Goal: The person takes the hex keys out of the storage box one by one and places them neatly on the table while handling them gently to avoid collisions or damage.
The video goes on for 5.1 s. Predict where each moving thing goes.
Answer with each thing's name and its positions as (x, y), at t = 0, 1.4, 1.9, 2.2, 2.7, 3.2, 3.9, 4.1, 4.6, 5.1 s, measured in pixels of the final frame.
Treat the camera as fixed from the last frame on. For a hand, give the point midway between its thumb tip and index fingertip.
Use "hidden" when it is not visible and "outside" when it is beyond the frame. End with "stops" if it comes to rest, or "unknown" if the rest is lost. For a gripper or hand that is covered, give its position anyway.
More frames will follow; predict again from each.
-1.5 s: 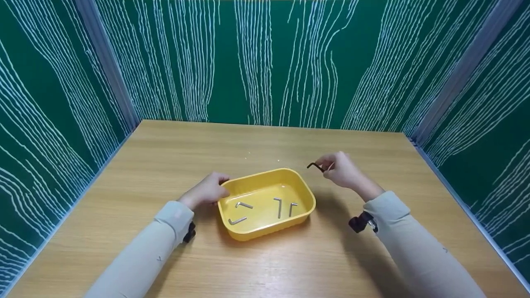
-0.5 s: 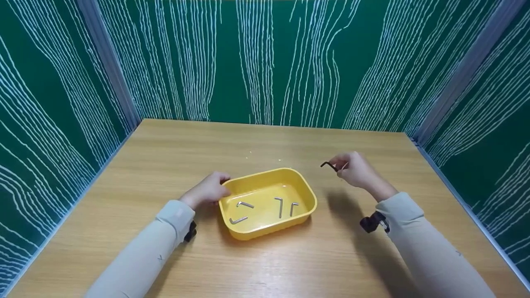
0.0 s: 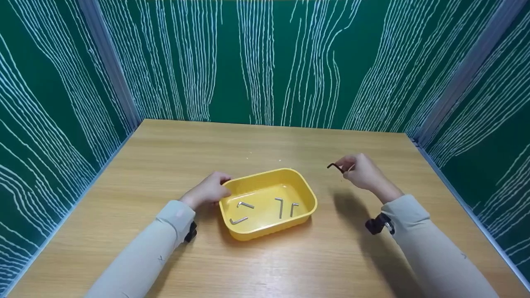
black hex key: (338, 168) (355, 173) (360, 176) (364, 180) (368, 184) (369, 188) (368, 189) (367, 188) (371, 191) (371, 191)
right hand: (351, 170) (368, 174) (374, 178) (378, 181) (379, 184) (382, 188) (381, 187) (380, 186) (380, 178) (373, 173)

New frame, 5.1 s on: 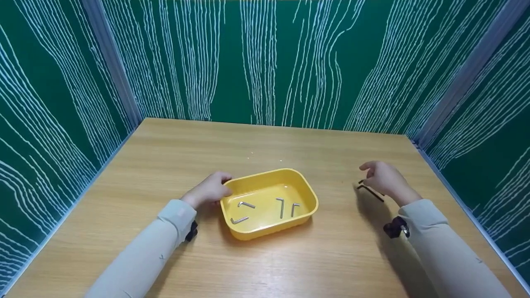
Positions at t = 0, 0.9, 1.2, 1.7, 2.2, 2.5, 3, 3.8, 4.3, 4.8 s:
right hand: (374, 174) (360, 171) (356, 173) (350, 174) (343, 176) (337, 177) (326, 178) (306, 185) (297, 193) (292, 199)

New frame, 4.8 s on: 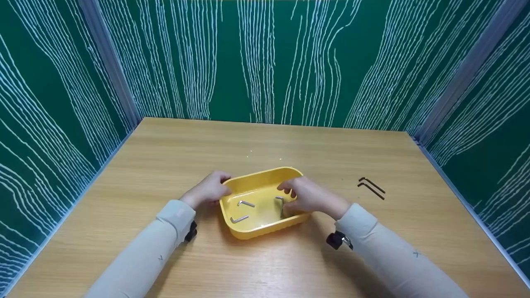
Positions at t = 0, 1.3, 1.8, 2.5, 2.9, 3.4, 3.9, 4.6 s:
silver hex key: (282, 206) (278, 206) (275, 207) (273, 199) (273, 196) (275, 191) (282, 185) (292, 180)
right hand: (292, 197) (286, 207) (288, 206) (285, 199) (285, 196) (287, 192) (295, 186) (303, 181)

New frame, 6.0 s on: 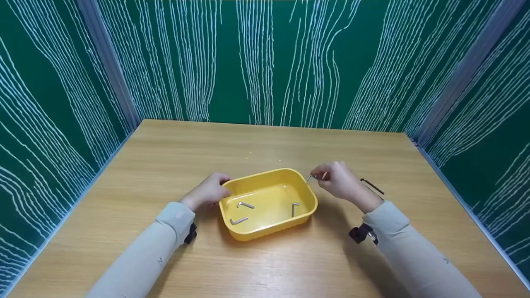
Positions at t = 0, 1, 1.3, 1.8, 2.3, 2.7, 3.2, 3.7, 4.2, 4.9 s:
silver hex key: (314, 177) (327, 177) (332, 177) (338, 175) (346, 176) (351, 178) (356, 182) (361, 187) (363, 194) (364, 194)
right hand: (325, 177) (338, 179) (343, 179) (348, 177) (356, 177) (363, 178) (368, 183) (372, 187) (376, 193) (377, 194)

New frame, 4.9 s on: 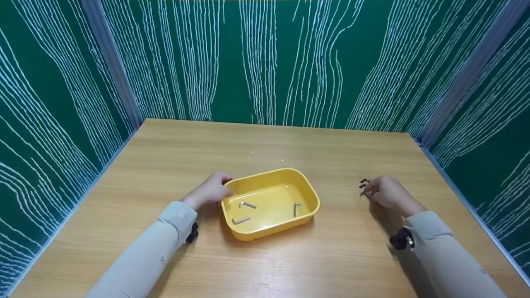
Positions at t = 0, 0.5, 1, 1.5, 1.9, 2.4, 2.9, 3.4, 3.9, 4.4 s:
right hand: (381, 194) (379, 195) (378, 192) (376, 187) (370, 183) (359, 181) (349, 179) (341, 180) (334, 181) (326, 184)

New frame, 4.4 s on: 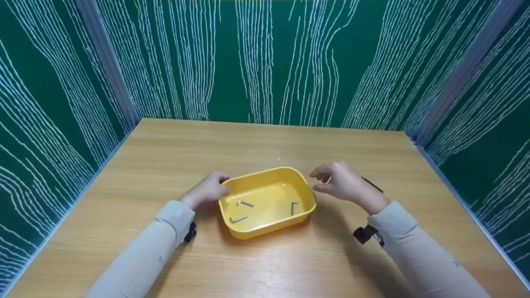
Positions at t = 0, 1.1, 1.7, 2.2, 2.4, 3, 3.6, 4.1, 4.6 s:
right hand: (322, 182) (301, 189) (289, 191) (280, 194) (276, 195) (268, 200) (259, 206) (250, 214) (251, 220)

